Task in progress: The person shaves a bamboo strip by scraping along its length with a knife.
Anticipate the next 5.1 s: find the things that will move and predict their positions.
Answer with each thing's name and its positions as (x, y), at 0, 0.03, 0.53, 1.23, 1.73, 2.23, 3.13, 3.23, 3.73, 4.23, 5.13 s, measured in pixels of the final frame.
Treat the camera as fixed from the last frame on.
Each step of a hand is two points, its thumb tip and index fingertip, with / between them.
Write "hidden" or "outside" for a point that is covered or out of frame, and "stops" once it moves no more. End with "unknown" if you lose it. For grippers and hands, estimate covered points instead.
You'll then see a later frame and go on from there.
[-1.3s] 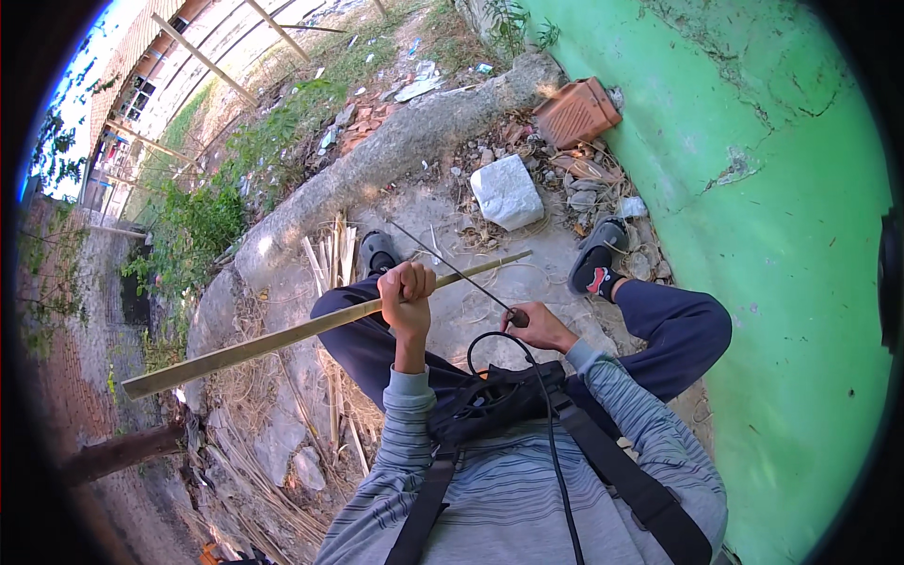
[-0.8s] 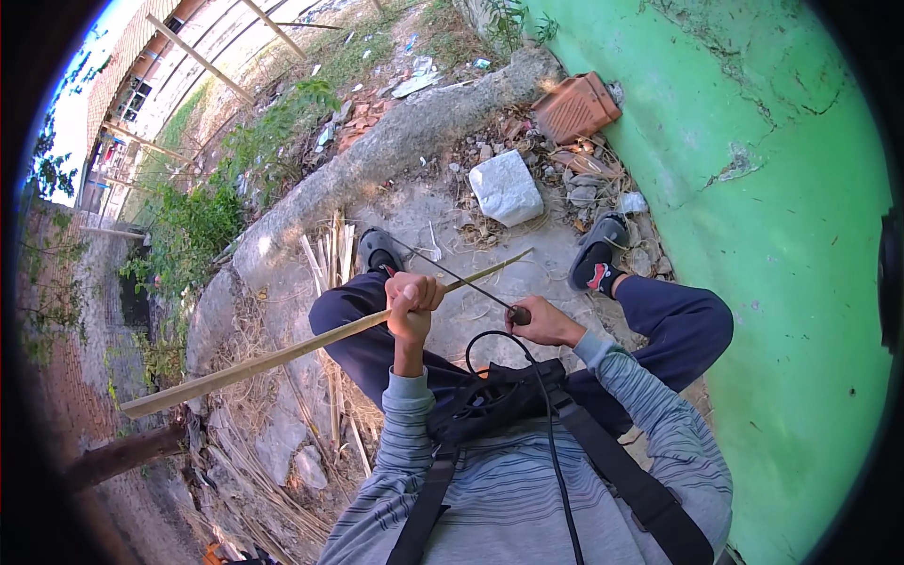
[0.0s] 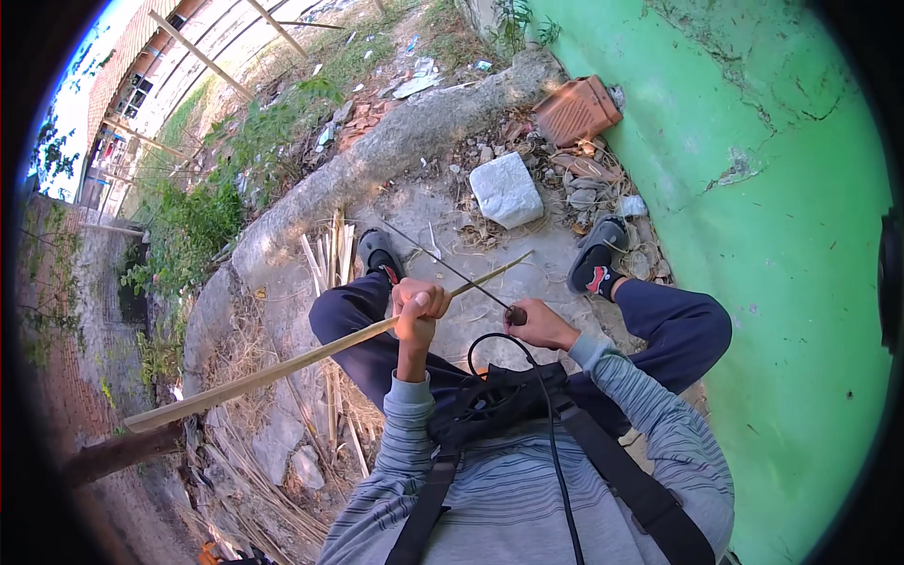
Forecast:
long bamboo strip: (353, 338) (354, 339) (359, 349) (349, 324) (349, 336) (344, 324) (328, 341) (305, 341) (281, 359) (248, 383) (307, 238)
long knife with dark handle: (460, 275) (455, 276) (459, 268) (479, 255) (489, 259) (496, 260) (479, 264) (496, 260) (503, 269) (508, 285) (524, 288)
left hand: (423, 297)/(414, 315) (424, 298)/(414, 316) (438, 302)/(425, 319) (407, 288)/(404, 310) (413, 296)/(406, 314) (375, 273)/(402, 297) (348, 296)/(381, 323) (322, 301)/(358, 330) (186, 385)/(238, 409) (236, 348)/(276, 368) (321, 230)/(339, 227)
right hand: (507, 327)/(509, 325) (504, 329)/(506, 327) (508, 325)/(509, 324) (511, 305)/(516, 306) (516, 305)/(519, 305) (521, 303)/(525, 302) (509, 306)/(513, 306) (512, 304)/(516, 304) (512, 301)/(515, 301) (526, 321)/(532, 321) (543, 325)/(550, 323)

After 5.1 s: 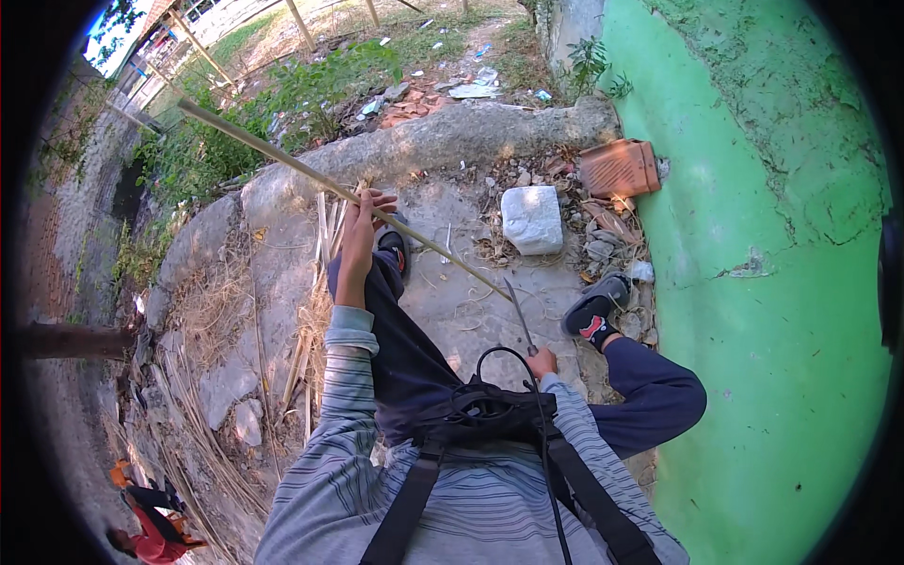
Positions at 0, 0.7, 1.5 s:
long knife with dark handle: (520, 316) (526, 314) (506, 301)
left hand: (363, 192)/(380, 196) (397, 209)/(399, 206) (412, 218)/(419, 227)
right hand: (527, 356)/(534, 356) (526, 354)/(533, 354) (513, 348)/(516, 344)

